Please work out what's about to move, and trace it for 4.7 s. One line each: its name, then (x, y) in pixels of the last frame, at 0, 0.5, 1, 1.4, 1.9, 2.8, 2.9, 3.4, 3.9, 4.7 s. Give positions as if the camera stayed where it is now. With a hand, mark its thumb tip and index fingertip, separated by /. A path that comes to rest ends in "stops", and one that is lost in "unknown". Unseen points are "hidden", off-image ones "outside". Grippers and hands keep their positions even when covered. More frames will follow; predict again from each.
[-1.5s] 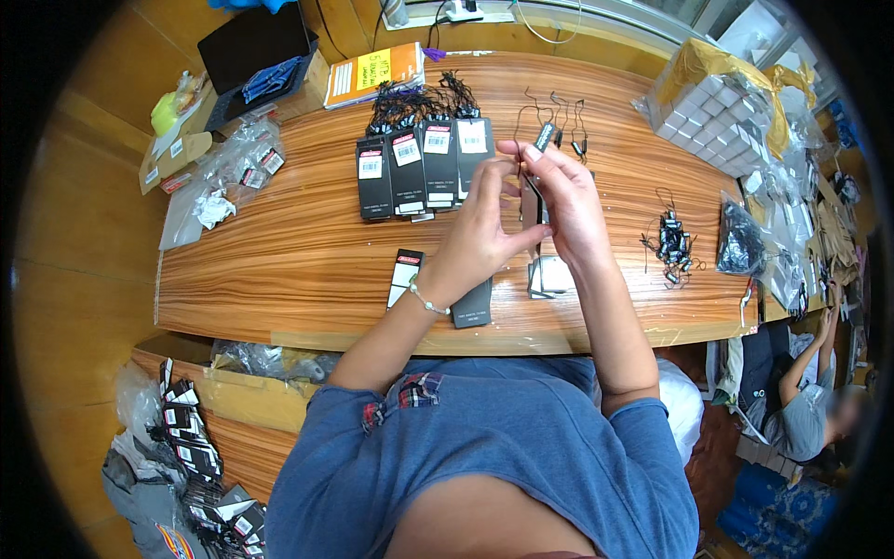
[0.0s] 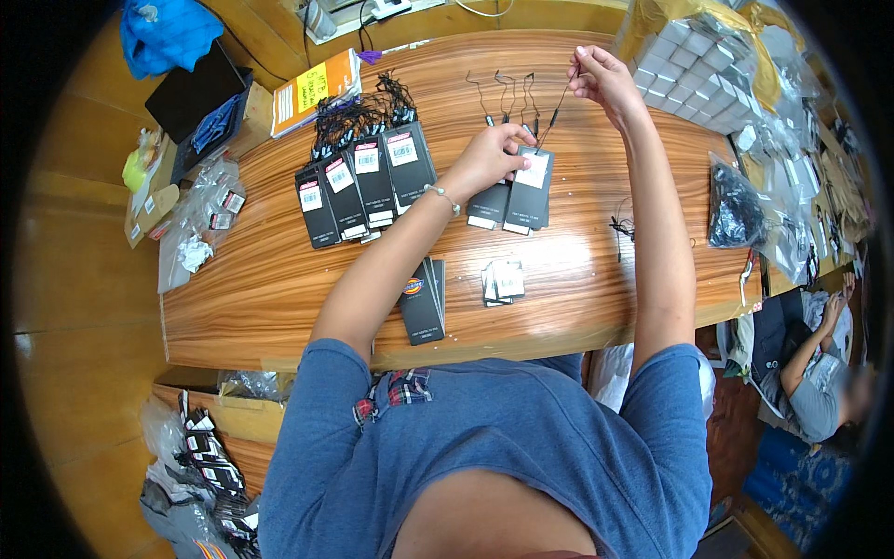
black Dickies hang tag: (420, 303) (420, 303) (420, 303) (420, 303) (417, 302) (461, 304) (455, 299) (462, 302) (460, 303) (553, 289)
small barcode tag: (510, 278) (510, 278) (510, 278) (510, 278) (510, 278) (470, 296) (461, 291) (463, 287) (463, 288) (565, 283)
black string with plastic seal: hidden hidden hidden hidden hidden hidden hidden hidden (650, 219) (573, 229)
left hand: (530, 165)/(534, 150) (527, 172)/(525, 153) (517, 184)/(513, 160) (395, 282)/(392, 258) (409, 297)/(388, 271) (451, 291)/(446, 258) (444, 285)/(438, 256) (448, 280)/(450, 258) (447, 280)/(449, 260) (549, 271)/(558, 267)
right hand: (577, 49)/(569, 59) (568, 64)/(564, 60) (547, 64)/(538, 55) (542, 71)/(538, 63) (528, 220)/(531, 205) (500, 280)/(506, 255) (567, 250)/(572, 237) (654, 230)/(657, 224) (654, 232)/(659, 222) (583, 230)/(590, 214)

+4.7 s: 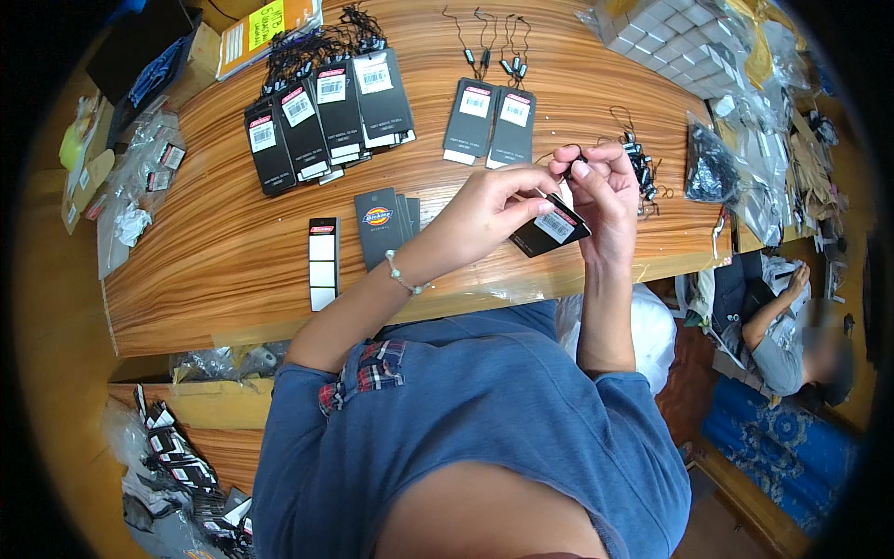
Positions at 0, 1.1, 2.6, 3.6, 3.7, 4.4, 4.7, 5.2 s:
black Dickies hang tag: (548, 228) (483, 176) (473, 192) (500, 223) (494, 221) (500, 215) (472, 204) (478, 182)
small barcode tag: (555, 224) (489, 164) (472, 179) hidden hidden hidden hidden hidden
black string with plastic seal: (573, 165) hidden (536, 135) (549, 209) (538, 209) (526, 160) (520, 139) (510, 107)
narrow white label tag: (323, 263) (323, 263) (323, 263) (332, 253) (340, 244) (468, 145) (470, 137) (318, 121)
left hand: (545, 208)/(553, 205) (476, 158)/(478, 146) (473, 171)/(479, 145) (321, 230)/(310, 202) (325, 217)/(316, 188) (466, 161)/(473, 133) (464, 145)/(476, 123) (457, 156)/(478, 139)
right hand: (584, 166)/(591, 151) (514, 169)/(523, 160) (646, 97)/(631, 84) (591, 175)/(612, 148) (571, 175)/(594, 148) (502, 143)/(512, 116) (499, 124)/(504, 92) (556, 61)/(538, 63)

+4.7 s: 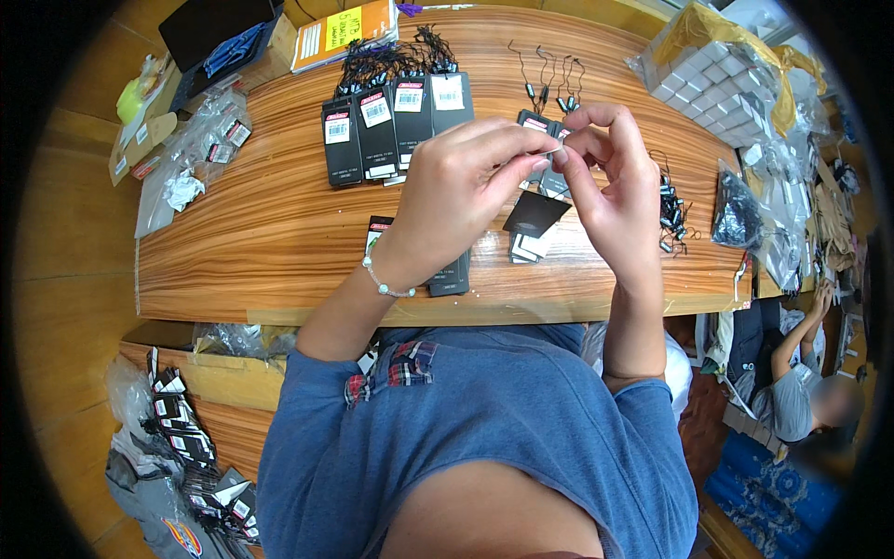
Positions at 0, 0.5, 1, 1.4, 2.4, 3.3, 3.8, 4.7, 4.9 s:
black Dickies hang tag: (535, 214) (542, 196) (549, 178) (511, 181) (512, 207) (598, 218) (566, 141) (532, 150) (529, 148)
small barcode tag: hidden hidden (543, 166) (515, 172) hidden hidden (575, 122) (537, 131) (533, 130)
black string with plastic seal: (584, 165) (576, 137) (573, 128) (523, 140) (535, 181) (649, 138) (615, 64) (569, 81) (554, 85)
narrow white label tag: (542, 157) (417, 119) (490, 169) hidden hidden hidden hidden hidden hidden
left hand: (536, 162)/(548, 145) (529, 171)/(549, 158) (518, 172)/(512, 159) (515, 152)/(509, 128) (521, 169)/(520, 172) (606, 225)/(610, 177) (552, 123)/(559, 88) (536, 122)/(540, 113) (527, 121)/(528, 111)
right hand: (564, 149)/(572, 123) (614, 103)/(599, 103) (644, 97)/(631, 92) (587, 123)/(574, 109) (543, 175)/(551, 152) (645, 135)/(618, 153) (597, 60)/(583, 67) (596, 15)/(587, 20) (592, 5)/(585, 13)

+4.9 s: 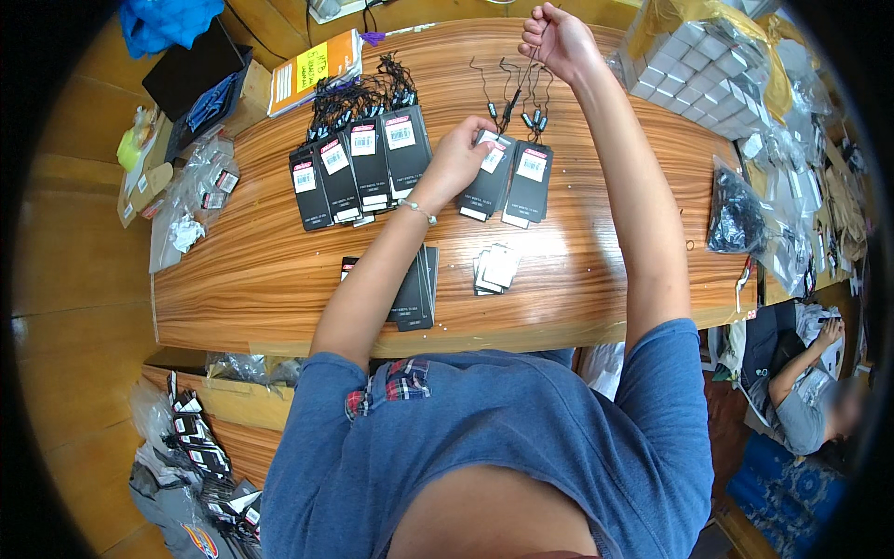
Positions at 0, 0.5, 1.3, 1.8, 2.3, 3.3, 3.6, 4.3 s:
black Dickies hang tag: (409, 291) (409, 291) (409, 291) (400, 282) (411, 284) (541, 267) (556, 282) (501, 291)
small barcode tag: (501, 267) (501, 267) (501, 267) (501, 267) (486, 282) (545, 263) (568, 279) (514, 283)
black string with plastic seal: hidden hidden hidden hidden hidden (637, 227) (589, 248) (537, 244)
left hand: (492, 143)/(493, 132) (495, 146)/(490, 128) (405, 243)/(391, 197) (403, 273)/(385, 230) (414, 270)/(415, 239) (531, 263)/(544, 254) (560, 270)/(569, 264) (505, 275)/(516, 260)
right hand: (547, 5)/(538, 15) (512, 23)/(506, 36) (515, 49)/(516, 53) (513, 255)/(522, 237) (495, 280)/(501, 263) (647, 229)/(647, 220) (628, 241)/(622, 225) (655, 221)/(645, 206)

